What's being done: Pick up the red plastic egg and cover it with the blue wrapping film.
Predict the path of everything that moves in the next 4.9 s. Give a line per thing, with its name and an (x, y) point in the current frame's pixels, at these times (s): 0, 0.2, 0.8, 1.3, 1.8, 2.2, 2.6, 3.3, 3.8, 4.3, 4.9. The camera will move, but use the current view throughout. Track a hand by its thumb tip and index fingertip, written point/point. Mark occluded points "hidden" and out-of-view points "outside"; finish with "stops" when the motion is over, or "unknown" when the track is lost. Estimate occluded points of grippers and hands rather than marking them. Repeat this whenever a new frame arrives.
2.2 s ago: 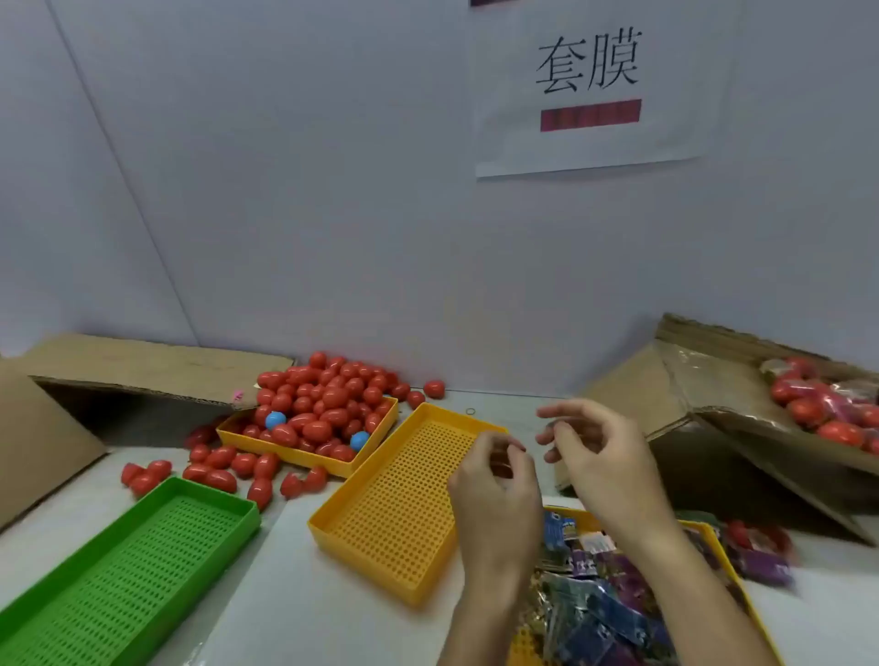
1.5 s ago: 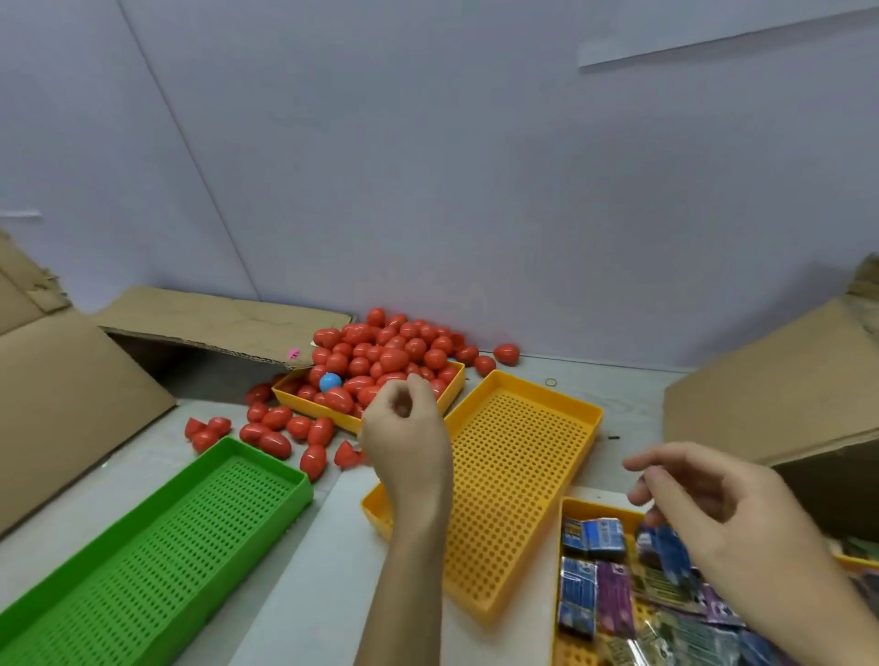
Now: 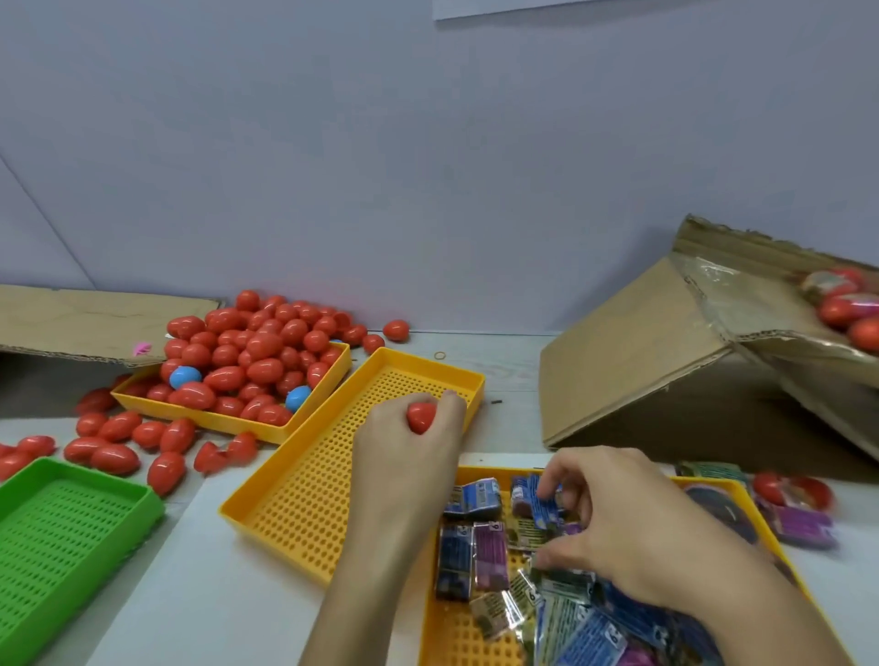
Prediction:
red plastic egg: (422, 415) (432, 425) (475, 440) (477, 432) (490, 447) (491, 447) (468, 428) (475, 433) (509, 412) (515, 411) (515, 404)
blue wrapping film: (544, 503) (542, 492) (569, 427) (567, 414) (589, 433) (585, 425) (565, 413) (555, 432) (597, 396) (583, 405) (578, 399)
left hand: (457, 390)/(436, 448) (454, 414)/(441, 461) (545, 413)/(548, 422) (555, 411)/(555, 435) (567, 429)/(561, 465) (573, 436)/(564, 471) (532, 403)/(538, 444) (538, 410)/(543, 429) (534, 419)/(529, 391) (535, 405)/(538, 377) (526, 388)/(519, 380)
right hand: (518, 564)/(534, 504) (538, 496)/(539, 499) (579, 422)/(572, 410) (590, 410)/(567, 388) (611, 397)/(562, 405) (614, 395)/(567, 395) (589, 391)/(555, 398) (578, 406)/(542, 400) (615, 368)/(600, 378) (597, 381)/(588, 388) (591, 382)/(583, 383)

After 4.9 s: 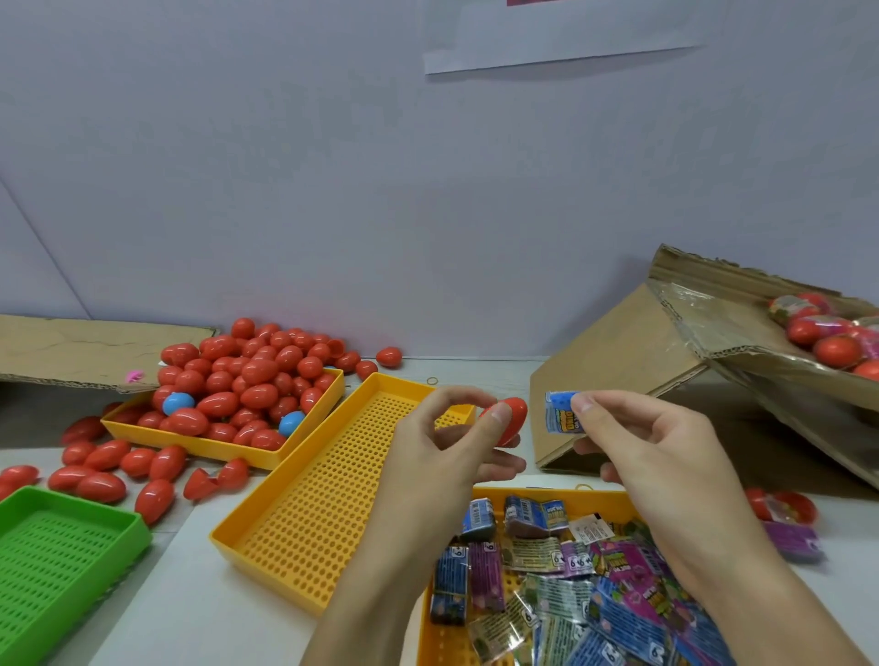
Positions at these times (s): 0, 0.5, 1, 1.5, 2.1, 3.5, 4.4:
red plastic egg: (505, 419) (481, 399) (475, 389) (507, 419) (520, 418) (530, 422) (532, 426)
blue wrapping film: (564, 412) (572, 407) (573, 406) (574, 401) (546, 405) (551, 415) (552, 421)
left hand: (516, 403)/(509, 396) (509, 405)/(485, 384) (451, 371)/(495, 393) (517, 410)/(516, 393) (534, 417)/(526, 395) (558, 435)/(542, 404) (559, 454)/(539, 408)
right hand: (578, 397)/(570, 398) (586, 393)/(576, 396) (586, 393)/(576, 394) (588, 389)/(579, 387) (566, 403)/(551, 390) (564, 407)/(547, 405) (573, 405)/(546, 405)

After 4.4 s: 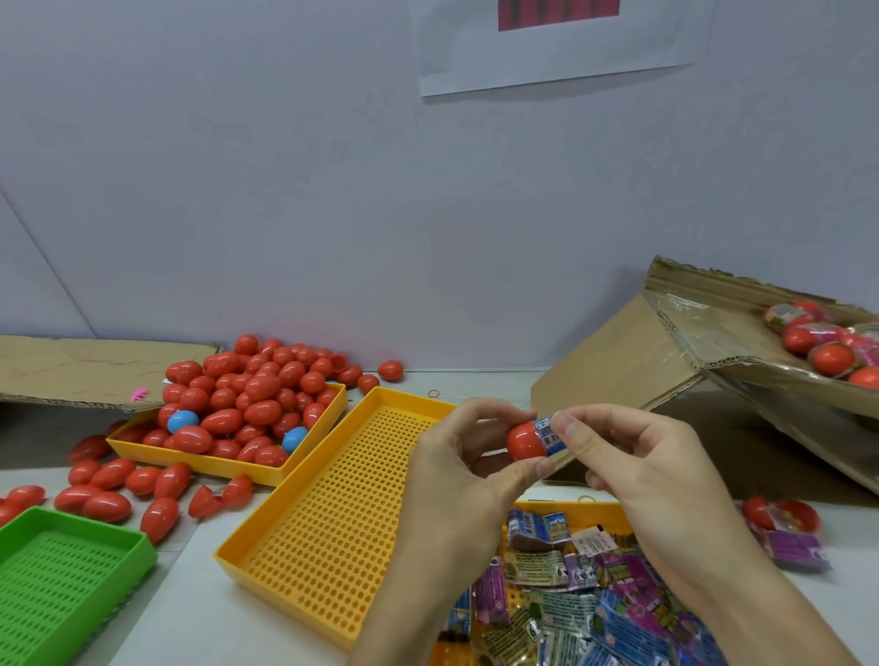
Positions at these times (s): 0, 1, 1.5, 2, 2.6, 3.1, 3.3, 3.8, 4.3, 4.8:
red plastic egg: (532, 439) (513, 423) (534, 432) (526, 433) (520, 432) (517, 440) (528, 441) (534, 431) (531, 433) (521, 433)
blue wrapping film: (551, 434) (532, 411) (541, 413) (535, 415) (524, 419) (522, 427) (531, 426) (537, 419) (535, 421) (528, 423)
left hand: (559, 467)/(538, 421) (543, 434)/(530, 407) (527, 408)/(533, 415) (523, 407)/(526, 412) (545, 415)/(562, 449) (555, 431)/(579, 465) (535, 413)/(563, 430) (524, 406)/(559, 399) (512, 407)/(560, 430) (535, 408)/(564, 401)
right hand: (571, 418)/(545, 418) (543, 430)/(535, 397) (509, 456)/(527, 399) (500, 463)/(519, 401) (511, 468)/(508, 402) (504, 482)/(509, 418) (509, 475)/(509, 411) (510, 466)/(518, 400) (515, 464)/(525, 396) (510, 468)/(518, 400)

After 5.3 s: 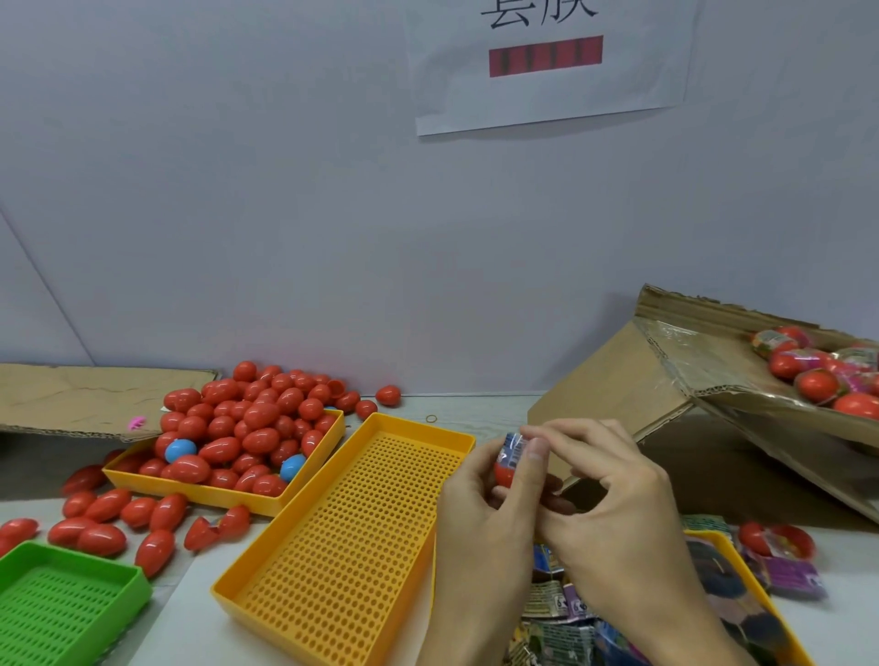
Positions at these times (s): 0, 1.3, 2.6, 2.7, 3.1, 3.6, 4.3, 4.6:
red plastic egg: (511, 464) (524, 465) (520, 469) (522, 467) (539, 471) (539, 464) (530, 462) (535, 469)
blue wrapping film: (514, 452) (524, 461) (520, 465) (522, 464) (539, 467) (539, 460) (530, 458) (536, 469)
left hand: (547, 444)/(558, 453) (512, 443)/(565, 450) (506, 439)/(555, 450) (509, 436)/(558, 445) (521, 442)/(566, 471) (529, 444)/(594, 471) (526, 441)/(576, 446) (513, 438)/(558, 458)
right hand: (506, 497)/(513, 428) (502, 502)/(508, 429) (505, 511)/(503, 436) (513, 511)/(507, 434) (517, 498)/(512, 432) (523, 488)/(515, 448) (514, 499)/(510, 434) (522, 502)/(505, 445)

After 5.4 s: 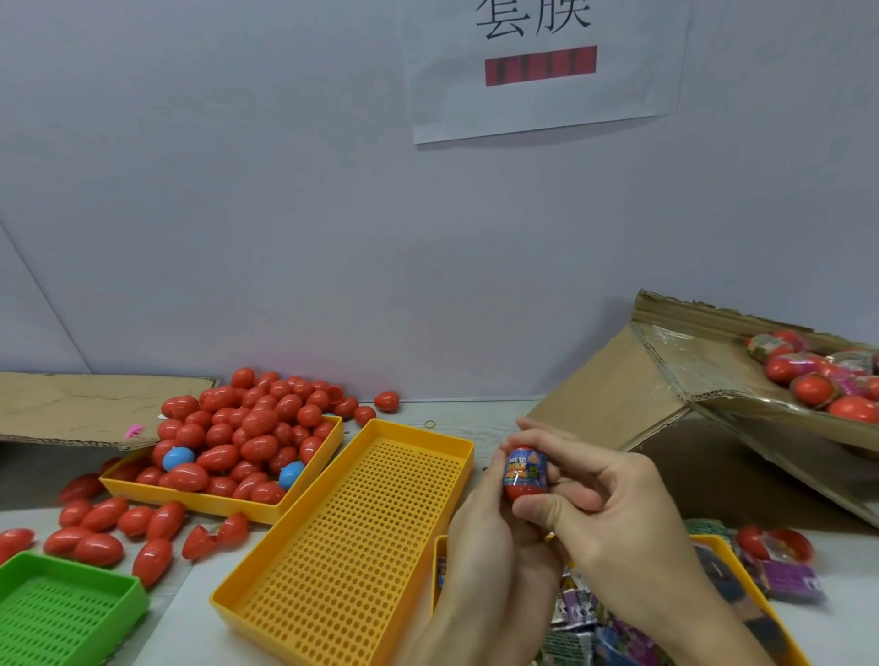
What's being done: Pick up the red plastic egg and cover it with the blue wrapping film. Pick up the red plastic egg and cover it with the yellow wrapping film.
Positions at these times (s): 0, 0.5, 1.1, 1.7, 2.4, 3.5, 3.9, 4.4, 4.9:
red plastic egg: (526, 475) (529, 453) (523, 463) (667, 279) hidden hidden hidden hidden hidden
blue wrapping film: (526, 471) (529, 446) (523, 459) (666, 284) hidden hidden hidden hidden hidden
red plastic egg: (387, 401) (387, 401) (387, 401) (387, 401) (387, 401) (461, 388) (507, 380) (469, 461) (461, 459)
yellow wrapping film: (539, 604) (539, 604) (539, 604) (539, 604) (539, 604) (539, 604) (539, 604) (529, 609) (516, 611)
left hand: (514, 447)/(564, 452) (514, 447)/(561, 446) (518, 451)/(553, 457) (706, 287)/(643, 303) (402, 414)/(402, 416) (424, 366)/(423, 363) (495, 362)/(504, 354) (477, 442)/(464, 437) (472, 444)/(461, 434)
right hand: (508, 508)/(504, 441) (515, 475)/(510, 434) (504, 479)/(502, 425) (531, 457)/(523, 440) (533, 478)/(515, 483) (570, 465)/(557, 470) (582, 520)/(566, 529) (504, 620)/(502, 585) (496, 618)/(494, 568)

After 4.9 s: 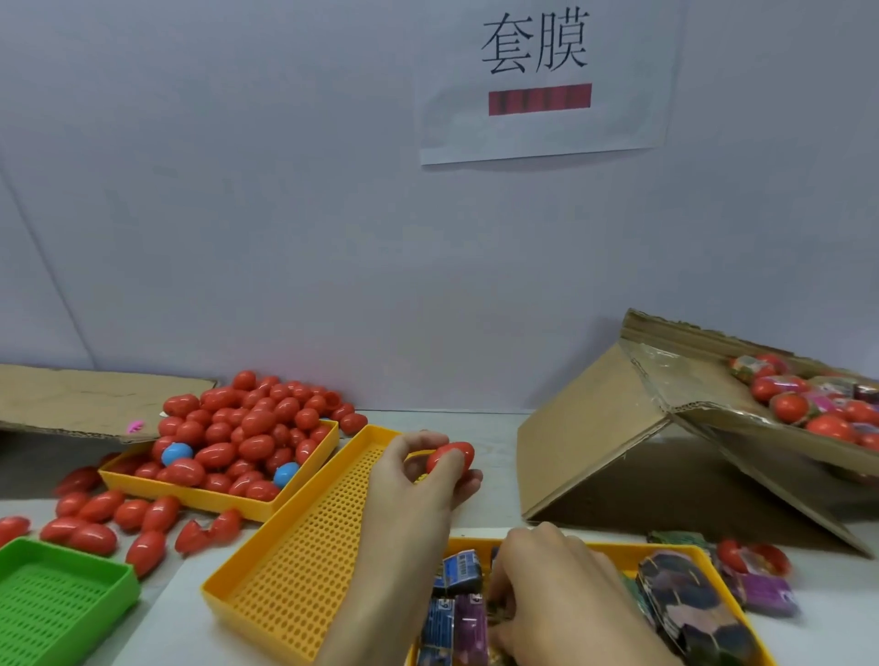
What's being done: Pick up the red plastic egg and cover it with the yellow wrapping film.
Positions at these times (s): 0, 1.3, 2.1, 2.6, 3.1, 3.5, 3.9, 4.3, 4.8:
red plastic egg: (450, 459) (447, 476) (467, 494) (457, 486) (462, 494) (455, 490) (461, 467) (458, 444) (452, 450)
yellow wrapping film: (499, 614) (529, 498) (535, 498) (526, 490) (517, 486) (523, 488) (534, 465) stops
left hand: (461, 445)/(452, 436) (453, 452)/(480, 468) (537, 477)/(525, 522) (527, 467)/(505, 515) (520, 459)/(503, 514) (513, 463)/(506, 509) (463, 460)/(490, 444) (494, 457)/(460, 415) (489, 459)/(459, 427)
right hand: (479, 617)/(479, 570) (530, 471)/(525, 488) (546, 442)/(521, 445) (534, 462)/(501, 435) (519, 463)/(507, 422) (532, 465)/(507, 421) (536, 459)/(526, 434) (541, 458)/(532, 436) (542, 456)/(535, 431)

